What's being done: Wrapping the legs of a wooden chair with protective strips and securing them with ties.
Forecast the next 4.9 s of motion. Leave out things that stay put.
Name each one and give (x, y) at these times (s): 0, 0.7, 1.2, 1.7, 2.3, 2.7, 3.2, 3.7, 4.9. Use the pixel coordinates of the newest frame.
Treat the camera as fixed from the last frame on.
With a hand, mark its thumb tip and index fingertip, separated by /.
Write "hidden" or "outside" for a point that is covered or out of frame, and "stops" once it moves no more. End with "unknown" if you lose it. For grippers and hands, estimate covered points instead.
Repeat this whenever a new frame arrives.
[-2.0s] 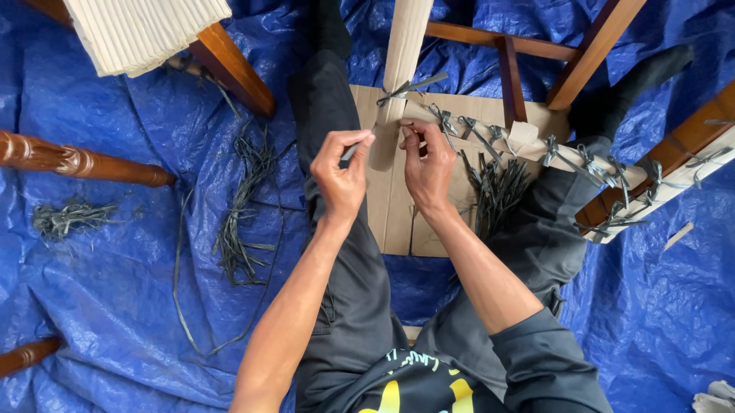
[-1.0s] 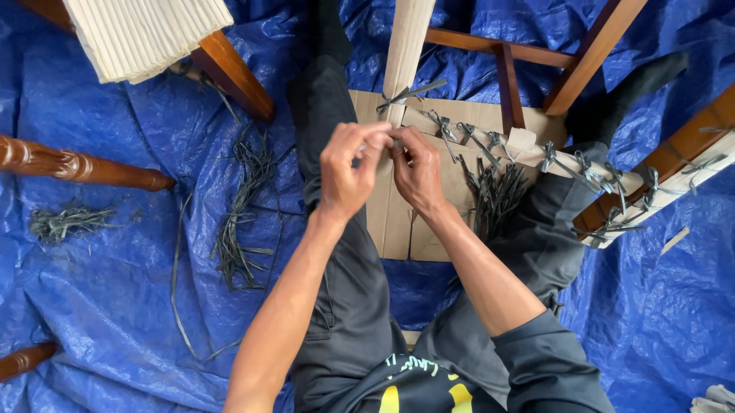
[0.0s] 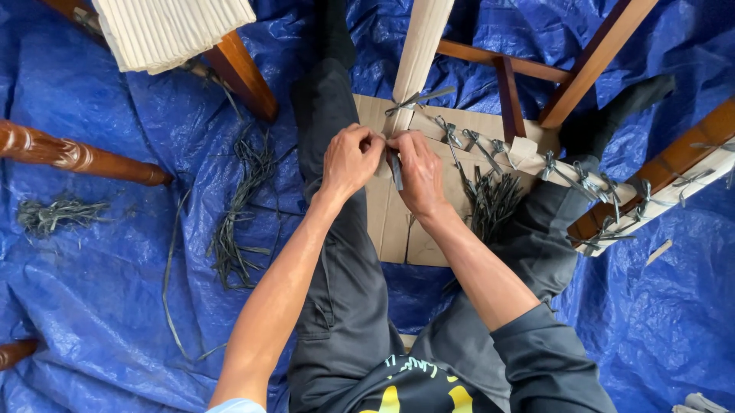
grey plastic tie: (389, 146) (390, 136) (396, 138) (396, 137) (382, 136) (393, 131) (387, 137) (384, 138) (393, 140)
left hand: (380, 135)/(376, 143) (368, 118)/(371, 124) (370, 111)/(371, 116) (371, 112)/(371, 117) (363, 135)/(363, 137) (395, 135)/(393, 131) (382, 136)/(374, 138) (386, 140)/(390, 129) (390, 130)/(392, 133)
right hand: (395, 153)/(393, 145) (402, 155)/(405, 149) (409, 153)/(415, 147) (411, 151)/(415, 150) (398, 130)/(403, 129) (399, 139)/(393, 129) (395, 133)/(395, 134) (394, 137)/(394, 134) (398, 141)/(402, 138)

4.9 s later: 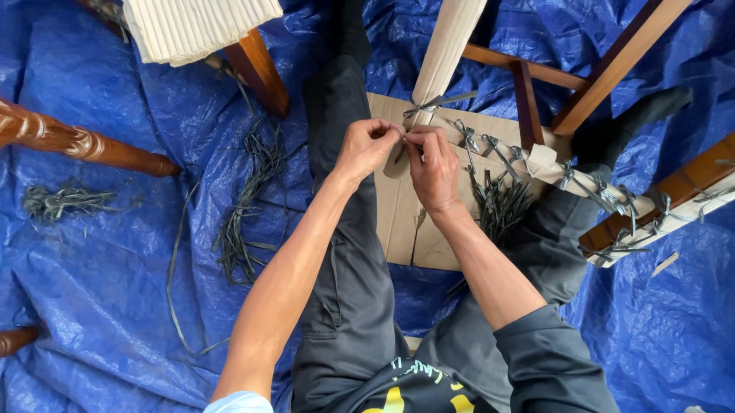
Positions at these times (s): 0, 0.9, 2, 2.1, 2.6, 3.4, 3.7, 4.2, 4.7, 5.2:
bundle of grey plastic ties: (501, 208) (501, 208) (496, 212) (488, 210) (448, 224) (444, 223) (441, 221) (440, 216) (423, 228) (423, 228)
grey plastic tie: hidden hidden hidden hidden hidden hidden hidden hidden (450, 177) (410, 157)
left hand: (399, 130)/(401, 132) (381, 132)/(381, 131) (417, 244)/(416, 242) (419, 245)/(417, 243) (415, 221)/(407, 216) (410, 214)/(413, 211) (412, 216)/(413, 212) (420, 231)/(419, 230) (379, 182)/(383, 178) (374, 153)/(385, 146)
right hand: (407, 141)/(412, 138) (428, 187)/(434, 185) (460, 222)/(510, 226) (460, 226)/(499, 224) (431, 228)/(428, 229) (429, 232)/(426, 226) (431, 229)/(433, 219) (441, 220)/(428, 219) (449, 176)/(445, 176) (418, 136)/(414, 132)

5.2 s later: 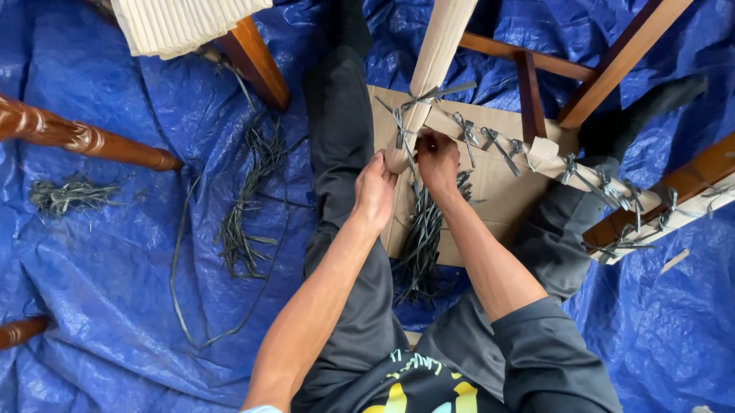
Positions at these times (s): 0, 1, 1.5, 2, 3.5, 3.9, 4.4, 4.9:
grey plastic tie: (415, 161) (382, 135) (399, 152) (399, 159) (397, 151) stops
left hand: (379, 157)/(390, 150) (340, 128)/(351, 125) (373, 149)/(381, 145) (388, 161)/(390, 154) (389, 152)/(387, 150) (394, 145)/(393, 166) (389, 153)/(393, 153) (381, 145)/(380, 147)
right hand: (422, 140)/(418, 136) (433, 165)/(430, 159) (424, 176)/(419, 169) (408, 167)/(409, 161) (400, 162)/(401, 151) (399, 161)/(403, 152) (398, 161)/(404, 156) (402, 163)/(411, 161)

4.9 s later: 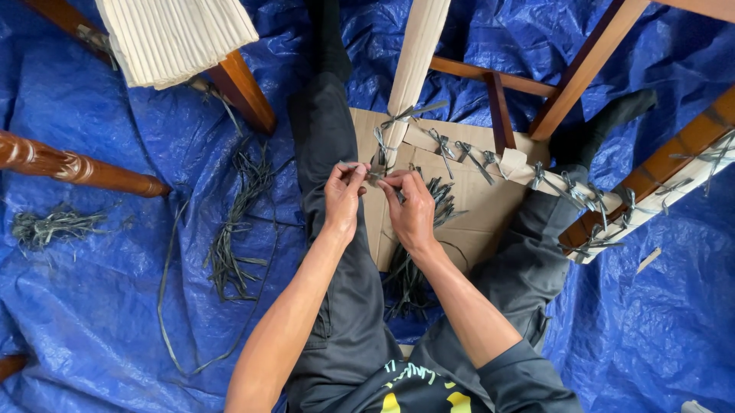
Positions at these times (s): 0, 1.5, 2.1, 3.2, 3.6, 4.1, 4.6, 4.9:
left hand: (361, 167)/(361, 169) (365, 163)/(367, 159) (365, 160)/(367, 163) (361, 174)/(358, 172) (373, 180)/(370, 174) (365, 168)/(372, 162) (374, 169)/(371, 164) (372, 159)/(369, 163)
right hand: (381, 184)/(390, 181) (393, 188)/(395, 172) (395, 174)/(389, 170) (385, 172)/(383, 173) (376, 170)/(376, 164) (378, 170)/(376, 168) (378, 170)/(383, 162) (377, 169)/(383, 165)

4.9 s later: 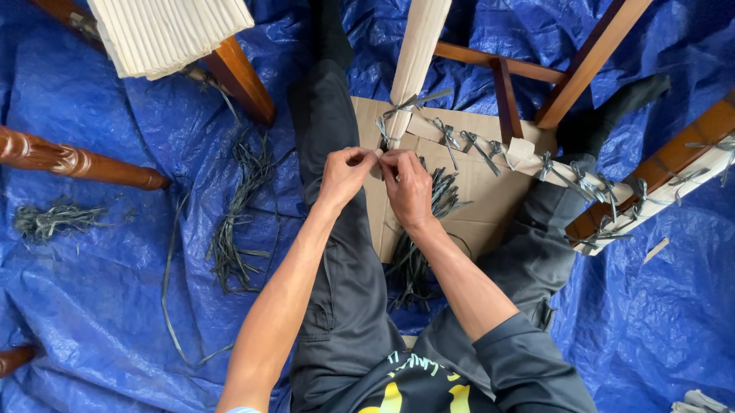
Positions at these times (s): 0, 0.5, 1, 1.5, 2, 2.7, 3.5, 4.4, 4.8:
bundle of grey plastic ties: (415, 239) (415, 239) (415, 239) (422, 212) stops
grey plastic tie: hidden hidden hidden hidden (408, 219) (407, 220) (394, 230) (427, 248) (431, 248)
left hand: (377, 152)/(374, 156) (369, 154)/(367, 154) (415, 257)/(412, 248) (409, 248)/(405, 240) (408, 224)/(404, 213) (407, 228)/(403, 219) (396, 233)/(398, 235) (430, 247)/(432, 254) (433, 247)/(435, 254)
right hand: (382, 163)/(388, 159) (408, 185)/(417, 183) (444, 242)/(451, 241) (415, 232)/(412, 228) (422, 231)/(424, 225) (420, 230)/(422, 225) (436, 245)/(433, 241) (660, 350)/(675, 351) (608, 367)/(616, 382)

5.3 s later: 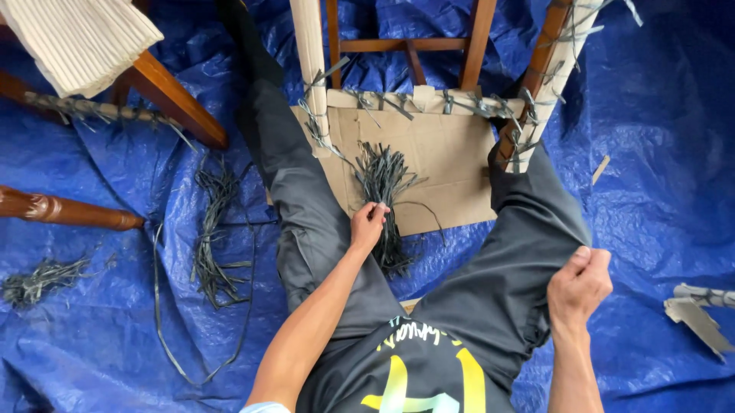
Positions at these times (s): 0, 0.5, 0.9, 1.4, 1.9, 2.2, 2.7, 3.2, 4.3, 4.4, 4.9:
grey plastic tie: (381, 206) (379, 205) (378, 179) (344, 81) (381, 37) (306, 36) (298, 38) (283, 22) (279, 36) (281, 34) (276, 30)
left hand: (381, 205)/(386, 212) (383, 202)/(388, 209) (378, 182)/(390, 184) (369, 114)/(378, 121) (260, 52)/(262, 44) (279, 35)/(279, 12) (273, 44)/(267, 45) (273, 25)/(265, 25) (266, 44)/(265, 41) (266, 41)/(266, 39) (265, 28)/(263, 19)
right hand: (579, 246)/(577, 259) (624, 294)/(622, 306) (554, 196)/(542, 210) (355, 81)/(351, 97) (363, 9)/(356, 15) (317, 34)/(313, 43) (334, 36)/(333, 41) (298, 28)/(297, 20) (299, 32)/(299, 32) (297, 34)/(298, 33) (289, 35)/(286, 33)

